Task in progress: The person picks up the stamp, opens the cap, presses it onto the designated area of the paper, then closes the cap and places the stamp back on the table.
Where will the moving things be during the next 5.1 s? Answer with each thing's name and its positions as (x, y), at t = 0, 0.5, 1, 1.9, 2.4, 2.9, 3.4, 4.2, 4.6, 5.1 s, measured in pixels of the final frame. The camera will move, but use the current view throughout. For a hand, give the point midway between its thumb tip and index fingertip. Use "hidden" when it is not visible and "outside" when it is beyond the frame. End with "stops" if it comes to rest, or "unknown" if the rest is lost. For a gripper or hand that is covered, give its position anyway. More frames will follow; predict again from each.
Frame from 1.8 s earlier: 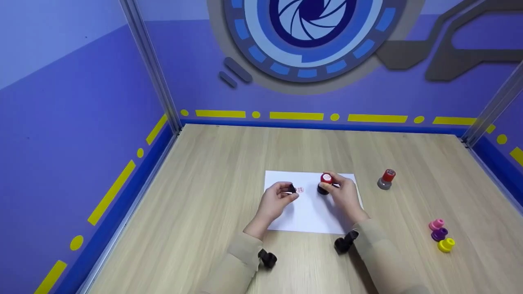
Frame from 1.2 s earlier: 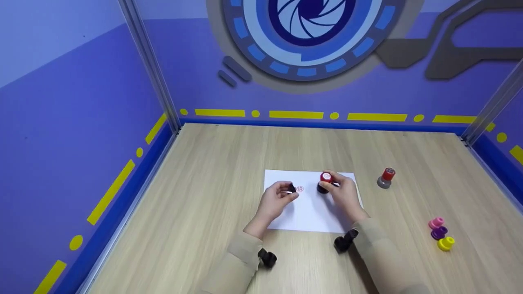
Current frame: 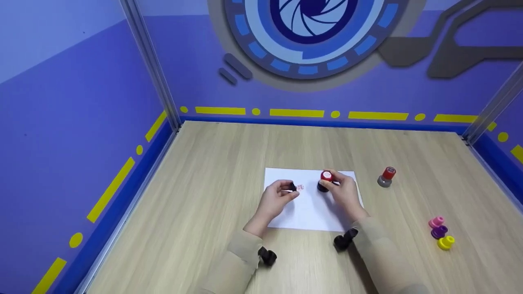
red and black stamp: (325, 180) (325, 181) (325, 180) (320, 184) (317, 186) (315, 187) (323, 182) (406, 176) (401, 187) (402, 187)
black stamp cap: (293, 186) (293, 187) (293, 187) (301, 188) (303, 188) (302, 189) (311, 186) hidden hidden hidden
left hand: (298, 191) (299, 190) (299, 190) (307, 191) (308, 192) (308, 193) (304, 191) (289, 205) unknown
right hand: (324, 178) (325, 178) (326, 176) (329, 180) (324, 182) (322, 185) (333, 178) (405, 172) (403, 182) (408, 181)

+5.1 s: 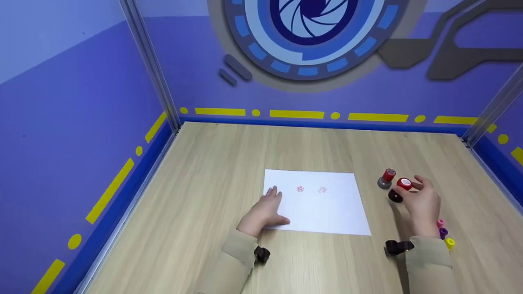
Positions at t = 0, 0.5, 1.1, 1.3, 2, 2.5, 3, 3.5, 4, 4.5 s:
small pink stamp: (440, 223) (440, 223) (438, 223) (437, 223) (439, 191) (363, 183) (319, 195) (313, 196) stops
pink stamp cap: (432, 227) (432, 227) (433, 227) (433, 226) (432, 194) (358, 185) (316, 199) (308, 198) (306, 199) (290, 190)
right hand: (408, 182) (445, 197) (433, 220) (433, 220) (439, 189) (367, 182) (322, 194) (317, 195) (319, 193) (314, 194)

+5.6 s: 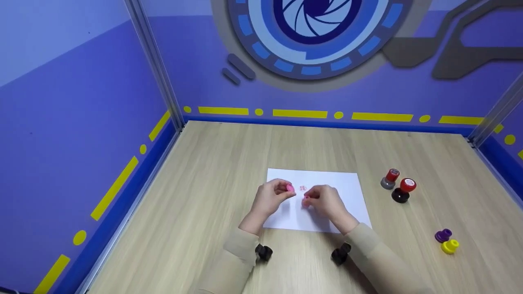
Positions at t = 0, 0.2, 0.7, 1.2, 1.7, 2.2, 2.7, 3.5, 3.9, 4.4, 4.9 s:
small pink stamp: (306, 201) (306, 200) (305, 201) (306, 200) (305, 200) (306, 200) (307, 199) (307, 190) (307, 192) (308, 192) (328, 187)
pink stamp cap: (290, 189) (289, 188) (290, 188) (290, 188) (290, 189) (290, 188) (290, 188) (299, 194) (300, 194) (302, 194) (322, 191)
left hand: (296, 192) (296, 192) (296, 192) (296, 193) (296, 193) (296, 192) (296, 193) (305, 199) (306, 200) (308, 200) (301, 197)
right hand: (307, 202) (307, 203) (307, 203) (307, 203) (307, 203) (307, 202) (307, 200) (310, 189) (308, 193) (308, 193) (331, 189)

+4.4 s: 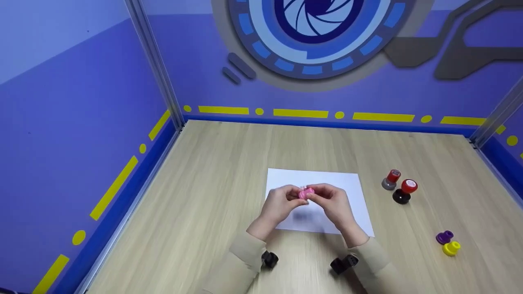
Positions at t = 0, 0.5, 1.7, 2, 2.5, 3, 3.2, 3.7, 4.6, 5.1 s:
small pink stamp: (308, 193) (328, 188) (394, 211) stops
pink stamp cap: (302, 194) (323, 191) (390, 214) (391, 217) stops
small yellow stamp: (453, 247) (453, 247) (453, 247) (453, 247) (453, 247) (452, 246) (456, 247) (461, 226) (388, 199) (356, 198)
yellow stamp cap: (448, 251) (448, 251) (448, 251) (448, 251) (448, 251) (446, 250) (450, 250) (455, 229) (383, 202) (351, 200)
right hand: (308, 194) (331, 190) (393, 212) (397, 212) (458, 228) (451, 247) (458, 246) (468, 225) (390, 199) (358, 197)

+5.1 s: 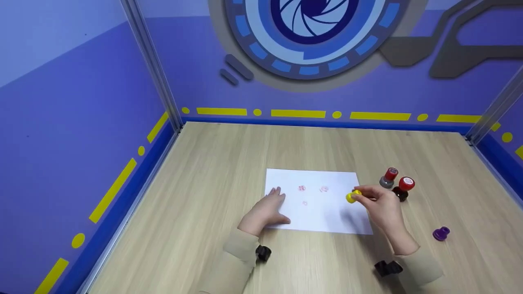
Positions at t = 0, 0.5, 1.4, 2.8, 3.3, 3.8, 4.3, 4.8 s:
small yellow stamp: (354, 196) (341, 195) (320, 199) stops
yellow stamp cap: (350, 198) (336, 198) (314, 199) (301, 189) stops
left hand: (290, 210) (295, 202) (320, 203) (307, 192) stops
right hand: (357, 195) (343, 195) (325, 198) (322, 201) stops

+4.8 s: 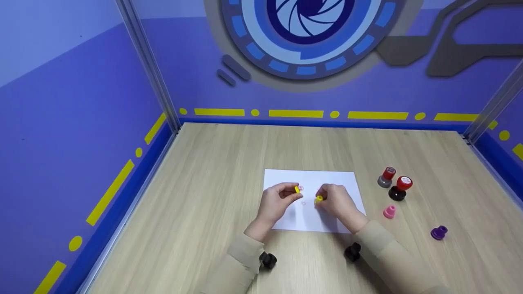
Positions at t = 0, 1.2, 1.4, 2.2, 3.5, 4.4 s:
small yellow stamp: (318, 200) (325, 187) (327, 185) (316, 195) (342, 195) (410, 196)
yellow stamp cap: (297, 189) (298, 190) (300, 191) (309, 196) (335, 196) (402, 197)
left hand: (304, 193) (304, 193) (307, 195) (313, 199) (294, 203) unknown
right hand: (319, 204) (324, 191) (327, 187) (318, 197) (344, 195) (409, 198)

